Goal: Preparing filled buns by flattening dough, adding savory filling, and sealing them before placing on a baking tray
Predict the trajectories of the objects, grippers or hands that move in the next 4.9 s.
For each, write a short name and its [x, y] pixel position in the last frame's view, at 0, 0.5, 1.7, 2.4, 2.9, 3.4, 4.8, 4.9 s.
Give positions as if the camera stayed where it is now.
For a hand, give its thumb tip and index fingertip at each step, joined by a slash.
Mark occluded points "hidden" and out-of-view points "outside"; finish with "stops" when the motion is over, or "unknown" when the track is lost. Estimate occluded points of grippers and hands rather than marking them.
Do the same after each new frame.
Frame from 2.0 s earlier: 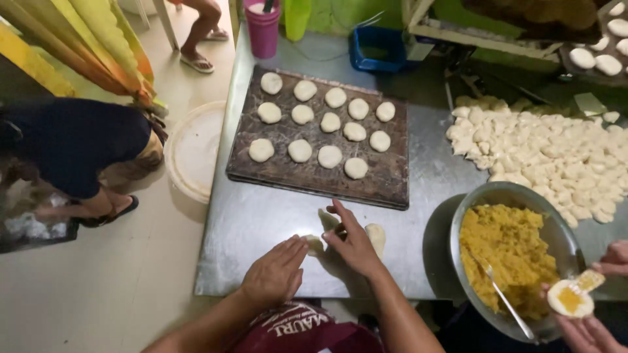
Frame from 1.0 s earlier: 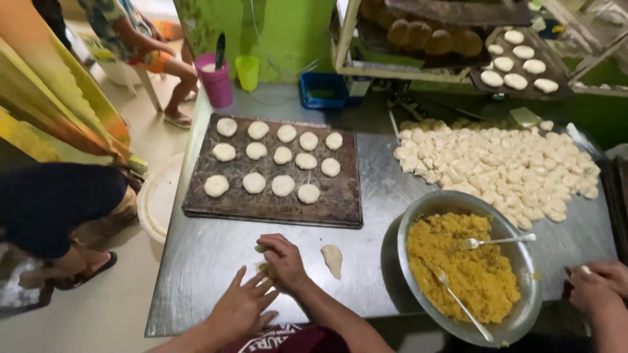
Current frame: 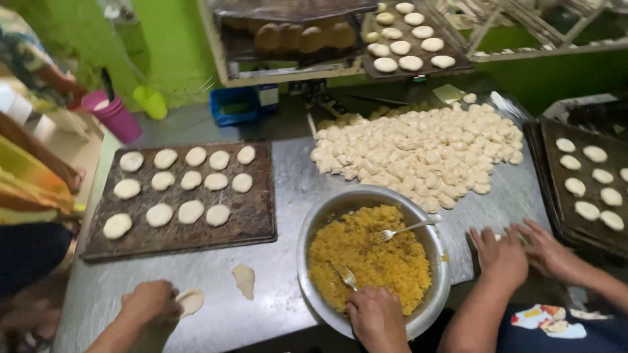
dough piece for a filled bun: [190, 302] [175, 253] [254, 234] [225, 240] [280, 235] [332, 230] [166, 287] [166, 290]
metal fork: [351, 283] [370, 284] [361, 283] [338, 268] [352, 285] [362, 274] [312, 258] [312, 258]
left hand: [175, 311]/[173, 304] [168, 266]/[159, 266] [246, 234]/[257, 232] [227, 242]/[229, 239] [276, 237]/[283, 234] [325, 222]/[330, 229] [168, 292]/[158, 279] [166, 291]/[159, 284]
right hand: [350, 302]/[350, 305] [378, 311]/[377, 302] [367, 300]/[375, 299] [333, 284]/[331, 274] [352, 297]/[347, 281] [374, 302]/[365, 284] [175, 289]/[179, 286] [182, 288]/[187, 286]

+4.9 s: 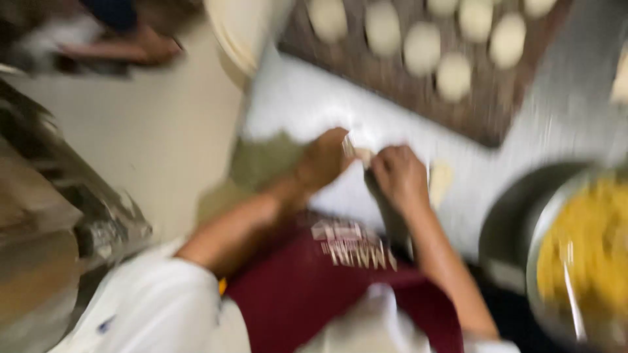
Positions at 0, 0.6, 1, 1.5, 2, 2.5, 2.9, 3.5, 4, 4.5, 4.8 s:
dough piece for a filled bun: [359, 152] [364, 150] [379, 125] [352, 135] [501, 105] [478, 96] [476, 90] [479, 99] stops
left hand: [358, 152]/[356, 142] [362, 162]/[373, 128] [351, 126]/[363, 114] [300, 129]/[313, 113] [370, 67]/[380, 50] [437, 57]/[439, 41] [417, 38]/[429, 7] [418, 8]/outside [449, 11]/outside outside outside
right hand: [375, 158]/[380, 159] [368, 155]/[379, 119] [408, 112]/[404, 92] [369, 89]/[366, 80] [482, 114]/[495, 100] [482, 91]/[492, 83] [451, 102]/[481, 81] [418, 81]/[440, 57] [478, 5]/outside outside outside

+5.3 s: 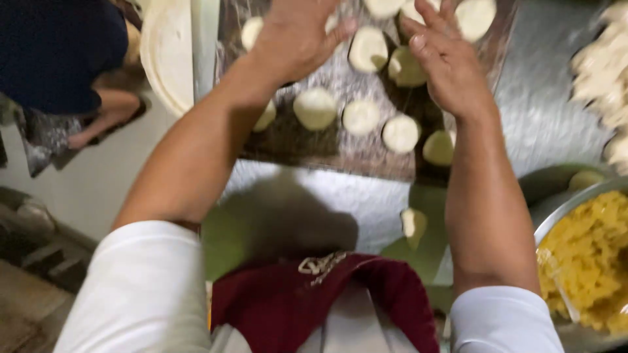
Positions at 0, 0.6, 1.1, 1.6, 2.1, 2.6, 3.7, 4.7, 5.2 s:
metal fork: [559, 286] [559, 286] [559, 286] [559, 286] [559, 275] hidden outside [524, 240] [506, 160]
left hand: [351, 26]/outside [290, 113]/[269, 54] unknown
right hand: [403, 43]/[405, 21] [298, 151]/[301, 106] [375, 205]/[375, 184] [378, 153]/[381, 123] [574, 306]/[576, 306] [587, 337]/[598, 331] outside [478, 219]/[481, 231] [486, 152]/[486, 156]

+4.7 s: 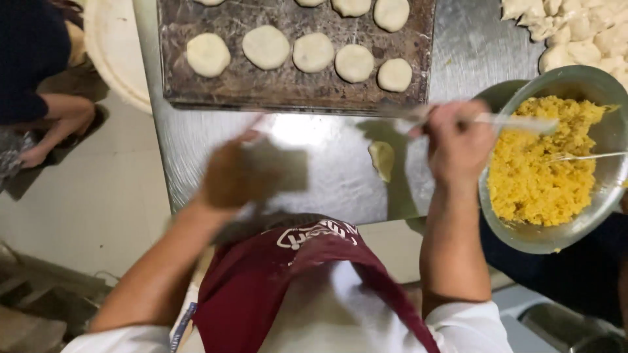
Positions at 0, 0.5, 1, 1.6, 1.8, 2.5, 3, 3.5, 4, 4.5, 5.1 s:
metal fork: [476, 119] [451, 61] outside outside outside outside [391, 21] outside outside outside outside
left hand: [287, 172]/[271, 133] [171, 131]/[122, 102] [201, 137]/[146, 110] [195, 129]/[141, 100] [197, 127]/[143, 100] [197, 136]/[141, 107] [203, 142]/[147, 108] [198, 138]/[145, 107] [199, 140]/[149, 108] [199, 138]/[143, 103] [198, 139]/[141, 104]
right hand: [431, 108]/[436, 121] [432, 54]/[432, 58] outside outside outside outside [350, 33]/[351, 29] outside outside outside outside

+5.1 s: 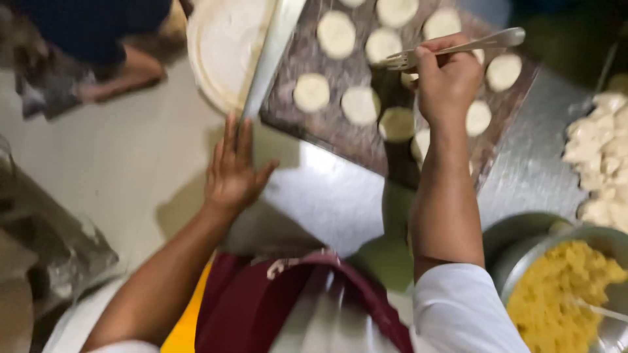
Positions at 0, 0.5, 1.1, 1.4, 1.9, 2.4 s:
metal fork: [449, 50] [391, 95] [366, 32] [379, 20] outside outside
right hand: [420, 48]/[420, 51] [371, 84]/[376, 84] [353, 24]/[355, 26] [363, 12]/[364, 16] outside [411, 18]/[414, 29]

